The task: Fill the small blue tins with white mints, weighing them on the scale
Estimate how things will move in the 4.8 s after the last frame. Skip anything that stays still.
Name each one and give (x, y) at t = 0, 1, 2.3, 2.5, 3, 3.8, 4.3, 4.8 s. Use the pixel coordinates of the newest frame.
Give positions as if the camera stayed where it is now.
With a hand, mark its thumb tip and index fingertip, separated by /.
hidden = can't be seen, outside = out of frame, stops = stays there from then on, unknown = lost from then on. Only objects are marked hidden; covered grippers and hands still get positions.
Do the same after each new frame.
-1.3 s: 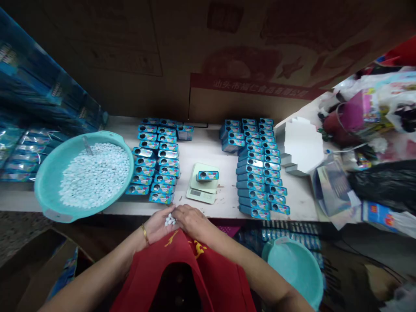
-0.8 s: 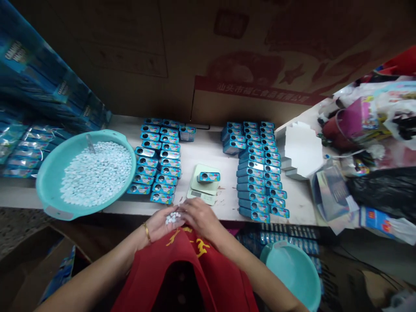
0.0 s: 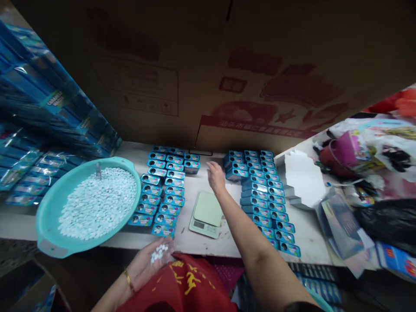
small blue tin: (239, 173) (239, 173) (239, 173) (239, 173) (239, 173) (239, 173) (211, 209) (205, 220)
handful of white mints: (159, 253) (175, 255) (171, 264) (170, 265) (170, 262) (174, 261) (181, 257) (188, 231)
left hand: (165, 241)/(169, 239) (178, 240)/(186, 242) (179, 248)/(187, 250) (177, 249)/(185, 250) (177, 250)/(183, 246) (182, 249)/(184, 245) (186, 247)/(190, 244) (188, 217)/(194, 219)
right hand: (211, 170)/(208, 163) (192, 244)/(189, 233) (213, 214)/(209, 212) (211, 213)/(207, 208) (241, 218)/(239, 213) (230, 220)/(233, 208) (219, 220)/(222, 204) (218, 229)/(211, 214)

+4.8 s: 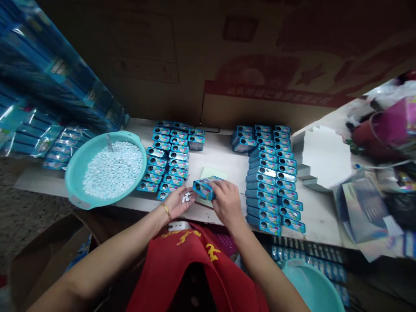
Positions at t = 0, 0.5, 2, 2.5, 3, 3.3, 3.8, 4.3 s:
small blue tin: (204, 190) (202, 192) (212, 184) stops
handful of white mints: (187, 198) (188, 195) (181, 232) (180, 229) (171, 219) (171, 219) (168, 223) (173, 225)
left hand: (187, 186)/(193, 188) (191, 185)/(193, 186) (190, 229)/(194, 226) (191, 225)/(196, 222) (180, 211)/(183, 209) (180, 212)/(183, 211) (177, 213)/(180, 212) (183, 218)/(188, 215)
right hand: (214, 196)/(208, 182) (212, 199)/(204, 187) (188, 226)/(185, 226) (189, 227)/(185, 223) (234, 195)/(236, 191) (231, 196)/(232, 193) (216, 187)/(214, 184) (203, 212)/(198, 206)

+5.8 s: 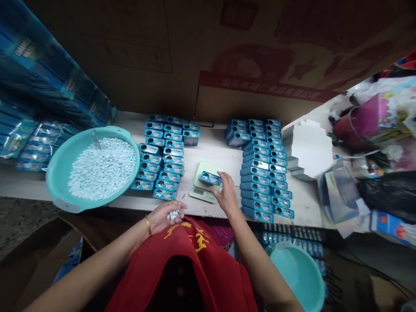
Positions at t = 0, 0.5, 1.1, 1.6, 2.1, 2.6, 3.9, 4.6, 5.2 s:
small blue tin: (210, 179) (190, 145) stops
small blue tin: (240, 137) (240, 137) (227, 150) (208, 178) stops
handful of white mints: (174, 215) (164, 211) (167, 212) (174, 212) (172, 221) (184, 216) (172, 219) stops
left hand: (181, 207)/(185, 208) (170, 201)/(175, 203) (175, 202)/(179, 202) (181, 205)/(185, 198) (180, 220)/(188, 204) (184, 218)/(190, 210) (177, 215)/(183, 208) (178, 215)/(184, 208) (176, 204)/(183, 207)
right hand: (214, 189)/(218, 174) (198, 148)/(194, 140) (233, 151)/(230, 150) (187, 205)/(183, 194) (179, 220)/(174, 217) (190, 214)/(183, 211) (207, 179)/(204, 176) (210, 179)/(206, 177) (192, 193)/(187, 191)

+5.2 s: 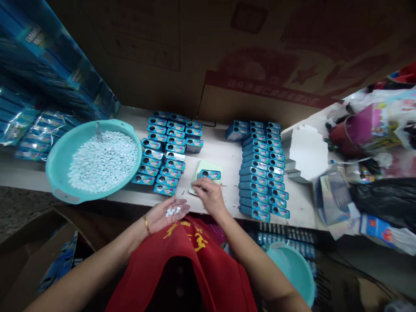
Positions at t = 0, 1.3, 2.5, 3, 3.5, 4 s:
small blue tin: (209, 175) (203, 186) (211, 175) stops
handful of white mints: (173, 211) (184, 189) (179, 213) (178, 214) (176, 211) (177, 215)
left hand: (177, 199)/(184, 202) (187, 177)/(189, 182) (187, 215)/(192, 209) (183, 215)/(191, 205) (180, 212)/(186, 204) (184, 208)/(187, 204)
right hand: (194, 188)/(190, 186) (203, 196)/(194, 185) (186, 215)/(179, 213) (189, 214)/(181, 212) (217, 173)/(215, 170) (232, 188)/(233, 185)

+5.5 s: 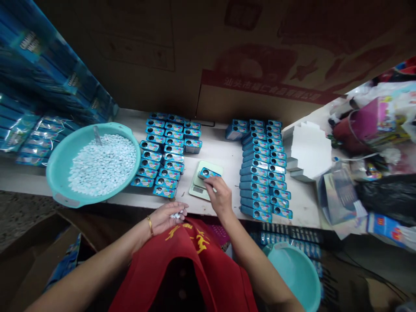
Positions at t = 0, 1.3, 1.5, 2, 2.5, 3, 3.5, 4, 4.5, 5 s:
small blue tin: (209, 175) (190, 153) stops
small blue tin: (237, 131) (237, 131) (237, 131) (222, 154) (210, 179) (210, 179) (210, 179) (209, 179) (210, 180) (196, 185)
handful of white mints: (177, 216) (161, 213) (161, 211) (167, 212) (174, 217) (171, 219) (175, 215) (155, 197) (128, 181) (180, 188)
left hand: (184, 208)/(187, 207) (169, 203)/(172, 201) (168, 201)/(171, 200) (173, 203)/(176, 201) (181, 211)/(186, 203) (177, 221)/(185, 210) (181, 212)/(188, 205) (160, 187)/(160, 190) (131, 173)/(134, 171) (181, 177)/(185, 179)
right hand: (206, 186)/(201, 183) (196, 156)/(194, 145) (222, 140)/(222, 133) (227, 158)/(225, 155) (183, 211)/(181, 204) (180, 222)/(176, 219) (189, 213)/(180, 208) (217, 187)/(222, 176) (214, 187)/(217, 175) (204, 192)/(199, 179)

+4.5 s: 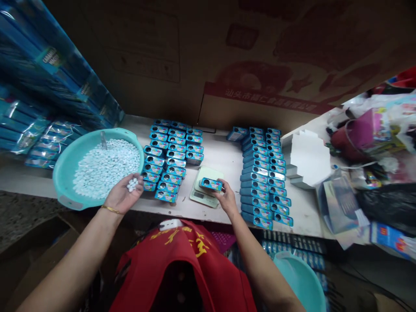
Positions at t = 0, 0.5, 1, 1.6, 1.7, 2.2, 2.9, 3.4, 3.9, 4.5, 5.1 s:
small blue tin: (211, 185) (197, 189) (202, 190) (211, 182) (213, 181) (213, 183) (213, 183) (212, 181) (196, 164) stops
small blue tin: (261, 223) (261, 223) (261, 223) (261, 223) (261, 223) (261, 223) (261, 223) (261, 223) (261, 223) (258, 218) (224, 187)
handful of white mints: (133, 185) (182, 192) (185, 193) (178, 195) (177, 200) (185, 214) (184, 215) hidden hidden (185, 208) (186, 211)
left hand: (135, 177)/(138, 174) (183, 182)/(187, 183) (188, 182)/(190, 184) (184, 188)/(186, 184) (182, 194)/(185, 190) (189, 217)/(192, 210) (189, 218)/(193, 214) (190, 200)/(191, 196) (205, 191)/(208, 187) (196, 199)/(197, 198) (194, 205)/(195, 202)
right hand: (215, 192)/(218, 180) (206, 197)/(200, 184) (209, 197)/(204, 185) (214, 187)/(217, 179) (217, 188)/(220, 178) (192, 225)/(188, 217) (197, 216)/(194, 210) (217, 186)/(218, 177) (202, 168)/(199, 159) (256, 221)/(256, 216) (223, 192)/(219, 190)

